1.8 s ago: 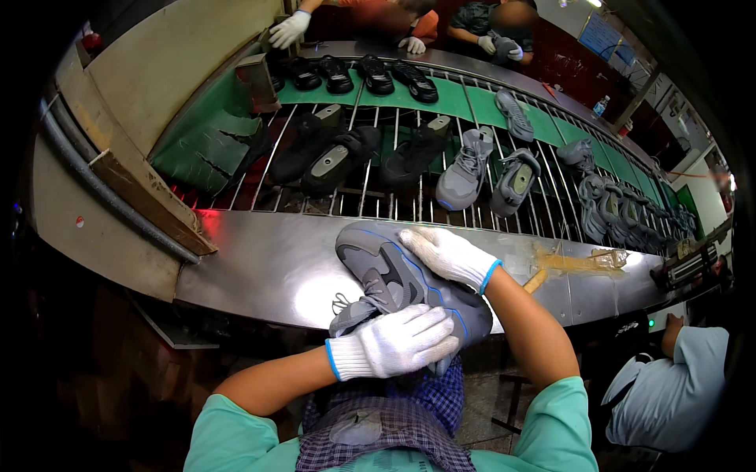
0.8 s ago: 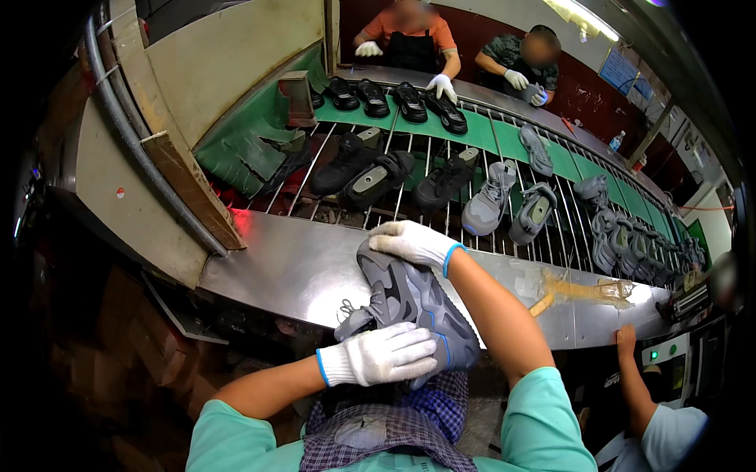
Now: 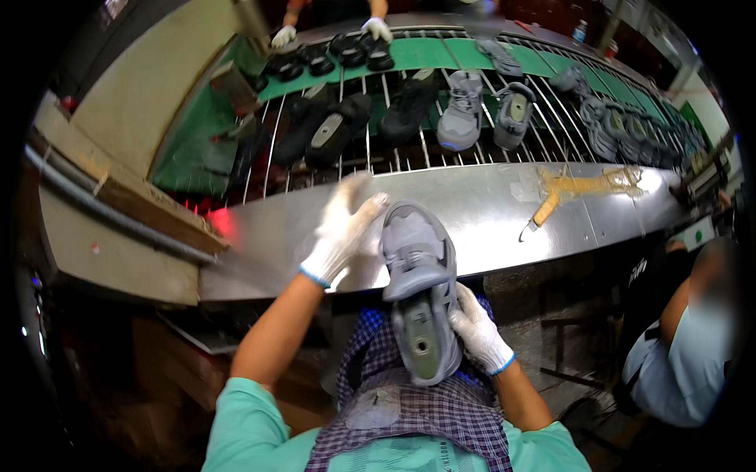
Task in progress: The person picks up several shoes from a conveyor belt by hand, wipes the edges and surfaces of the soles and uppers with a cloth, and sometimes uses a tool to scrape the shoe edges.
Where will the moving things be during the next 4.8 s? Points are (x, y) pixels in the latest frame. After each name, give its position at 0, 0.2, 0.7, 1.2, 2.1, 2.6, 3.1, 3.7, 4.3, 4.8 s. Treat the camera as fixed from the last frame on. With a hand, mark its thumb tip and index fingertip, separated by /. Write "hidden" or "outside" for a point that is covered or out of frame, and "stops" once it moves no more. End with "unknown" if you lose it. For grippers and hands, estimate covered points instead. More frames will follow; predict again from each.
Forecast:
gray sneaker with blue trim: (421, 289) (394, 294) (396, 306) (375, 300) (564, 134) stops
black rubber sole: (378, 53) (378, 53) (378, 53) (378, 53) (378, 53) (378, 53) (361, 72) (395, 189) (341, 219) (341, 219)
black rubber sole: (347, 50) (347, 50) (347, 50) (347, 50) (347, 50) (347, 50) (285, 74) (281, 94) (276, 233) (276, 233)
black shoe upper on a last: (410, 106) (410, 106) (410, 106) (410, 106) (410, 106) (410, 106) (410, 106) (410, 106) (410, 106) (431, 115)
left hand: (382, 201)/(370, 187) (403, 193)/(415, 201) (386, 208)/(403, 210) (335, 200)/(360, 205) (314, 201)/(310, 194) (403, 182)/(401, 175) (298, 99)/(289, 85) (283, 116)/(266, 98) (355, 303)/(327, 277) (338, 274)/(314, 254)
right hand: (446, 312)/(446, 283) (443, 306)/(444, 283) (428, 251)/(426, 244) (426, 342)/(403, 317) (535, 118)/(554, 88) (372, 99)/(366, 75) (387, 92)/(372, 61) (402, 255)/(411, 225) (411, 123)/(431, 110) (426, 101)/(445, 101)

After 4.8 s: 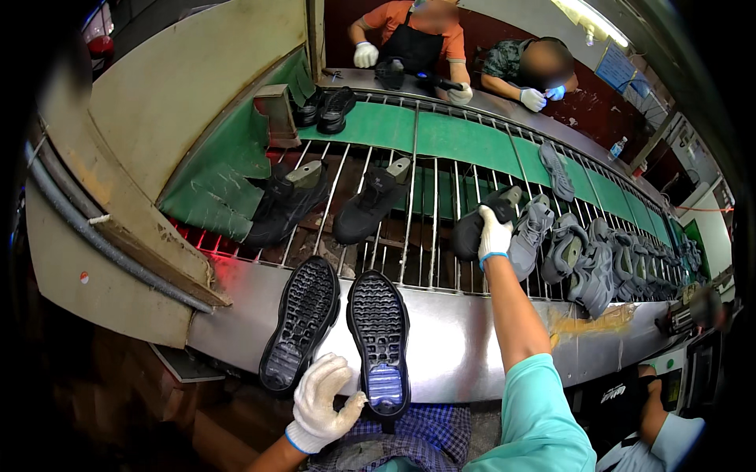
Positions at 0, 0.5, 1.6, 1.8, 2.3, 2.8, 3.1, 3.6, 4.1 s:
black rubber sole: (379, 342) (379, 342) (379, 342) (379, 342) (379, 342) (382, 344) (426, 398) (436, 420) (432, 411)
black shoe upper on a last: (484, 224) (528, 311) (421, 464) (463, 447) (495, 434) (495, 425) (493, 423) (451, 443) (442, 447)
left hand: (364, 395)/(345, 372) (461, 377)/(440, 317) (399, 457)/(409, 392) (492, 411)/(481, 362) (410, 310)/(397, 268) (404, 272)/(388, 257) (447, 355)/(450, 336) (443, 412)/(459, 390) (436, 453)/(455, 400)
right hand: (485, 208)/(499, 210) (568, 360)/(555, 298) outside/(456, 441) (480, 416)/(449, 407) (511, 414)/(479, 409) (509, 407)/(472, 403) (500, 402)/(469, 402) (481, 424)/(440, 417) (461, 435)/(438, 419)

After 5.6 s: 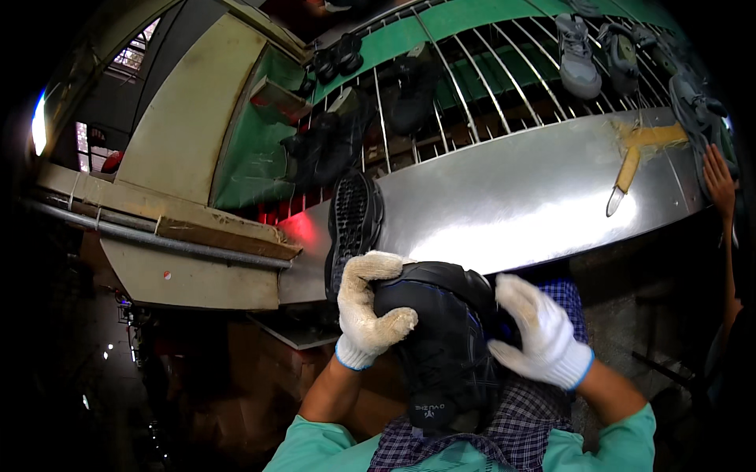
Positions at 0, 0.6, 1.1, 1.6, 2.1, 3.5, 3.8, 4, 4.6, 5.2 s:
black rubber sole: (455, 283) (446, 281) (450, 289) (443, 298) (448, 274) (424, 297) (432, 311) (440, 310) (473, 299) (488, 308)
black shoe upper on a last: (437, 348) (442, 344) (428, 341) (426, 352) (451, 339) (490, 348) (492, 347) (494, 347) (514, 339) (511, 349)
left hand: (420, 324)/(393, 264) (417, 326)/(404, 258) (392, 319)/(398, 261) (382, 322)/(387, 267) (440, 312)/(443, 245) (485, 278)/(472, 240) (489, 244)/(507, 233) (496, 246)/(509, 242) (485, 333)/(476, 276) (497, 326)/(515, 265)
right hand: (490, 338)/(494, 297) (482, 318)/(464, 268) (477, 327)/(467, 268) (485, 349)/(457, 309) (486, 351)/(478, 287) (494, 297)/(507, 199) (496, 322)/(507, 198) (503, 316)/(508, 210) (538, 305)/(535, 231) (541, 299)/(545, 233)

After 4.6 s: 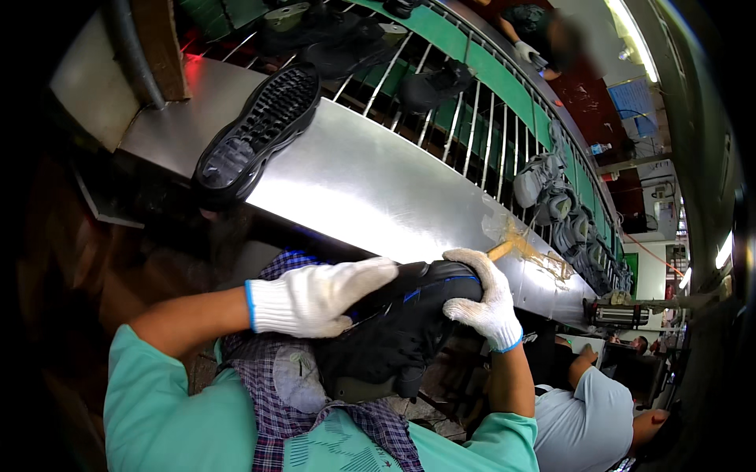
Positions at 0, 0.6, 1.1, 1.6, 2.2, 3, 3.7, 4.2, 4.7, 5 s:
black rubber sole: (396, 281) (398, 294) (416, 298) (377, 327) (386, 365) (411, 279) (412, 268) (376, 327) (520, 183) (499, 186)
black shoe upper on a last: (396, 330) (383, 337) (418, 345) (374, 302) (401, 311) (401, 263) (390, 274) (365, 284) (487, 202) (483, 208)
left hand: (356, 312)/(393, 259) (385, 312)/(429, 270) (313, 298)/(338, 273) (411, 247)/(405, 266) (368, 336)/(390, 294) (361, 352)/(367, 313) (344, 357)/(340, 311) (338, 314)/(368, 233) (454, 253)/(480, 170) (448, 272)/(494, 215)
right hand: (435, 311)/(450, 253) (438, 307)/(448, 258) (497, 357)/(545, 305) (362, 355)/(383, 307) (359, 381)/(382, 349) (373, 361)/(400, 317) (402, 366)/(374, 299) (349, 350)/(358, 292) (529, 237)/(533, 199) (506, 240)/(535, 219)

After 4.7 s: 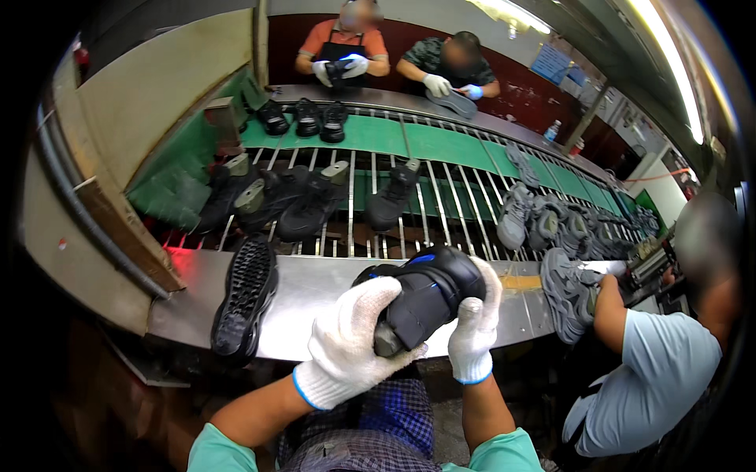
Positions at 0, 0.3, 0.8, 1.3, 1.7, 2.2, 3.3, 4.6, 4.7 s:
black rubber sole: (439, 269) (428, 279) (424, 290) (350, 269) (353, 306) (340, 303) (354, 297) (365, 292) (369, 291)
black shoe upper on a last: (413, 304) (419, 307) (414, 317) (336, 297) (351, 336) (340, 329) (348, 329) (359, 320) (364, 318)
yellow-handled scraper knife: hidden hidden hidden hidden (495, 304) (375, 389) (391, 315) (364, 325) (361, 328)
left hand: (417, 348)/(393, 286) (425, 361)/(432, 305) (428, 368)/(460, 334) (305, 294)/(283, 285) (334, 377)/(304, 360) (377, 424)/(386, 398) (335, 349)/(335, 294) (330, 347)/(327, 288) (331, 348)/(331, 289)
right hand: (472, 305)/(474, 262) (467, 309)/(490, 274) (475, 286)/(471, 279) (470, 313)/(478, 295) (498, 311)/(500, 295) (376, 418)/(391, 353) (411, 333)/(403, 305) (382, 351)/(369, 324) (374, 353)/(363, 330)

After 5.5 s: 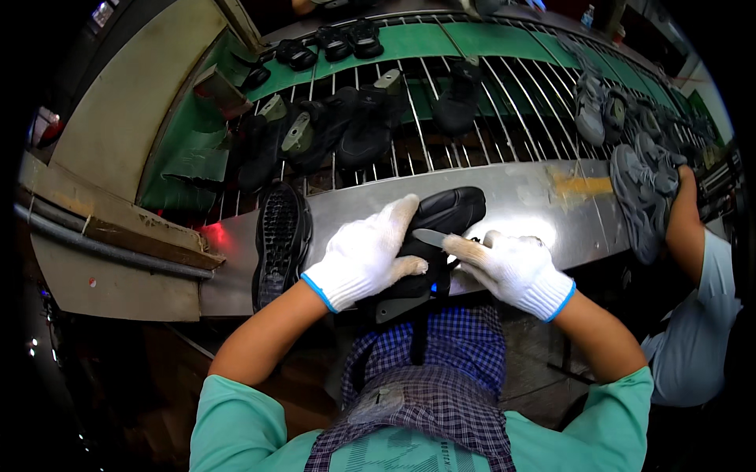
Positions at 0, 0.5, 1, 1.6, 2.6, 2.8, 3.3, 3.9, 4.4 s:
black rubber sole: (435, 209) (372, 241) (377, 239) (395, 227) (381, 229) (371, 230) (379, 220) (411, 202) (406, 211)
black shoe upper on a last: (423, 251) (380, 273) (383, 268) (398, 258) (414, 270) (408, 265) (388, 256) stops
yellow-handled scraper knife: (445, 243) (522, 253) (404, 285) (378, 286) (471, 228) (463, 244) (485, 231) (444, 239) (424, 243)
left hand: (420, 263)/(409, 195) (373, 299)/(327, 246) (392, 302)/(327, 238) (385, 299)/(332, 248) (460, 232)/(444, 186) (457, 230)/(443, 182) (347, 287)/(316, 226) (407, 246)/(392, 198) (401, 247)/(392, 199)
right hand: (470, 269)/(452, 240) (527, 271)/(527, 246) (424, 311)/(401, 284) (410, 306)/(376, 275) (475, 264)/(471, 237) (479, 269)/(481, 236) (478, 252)/(480, 239) (448, 259)/(448, 225) (437, 260)/(427, 240)

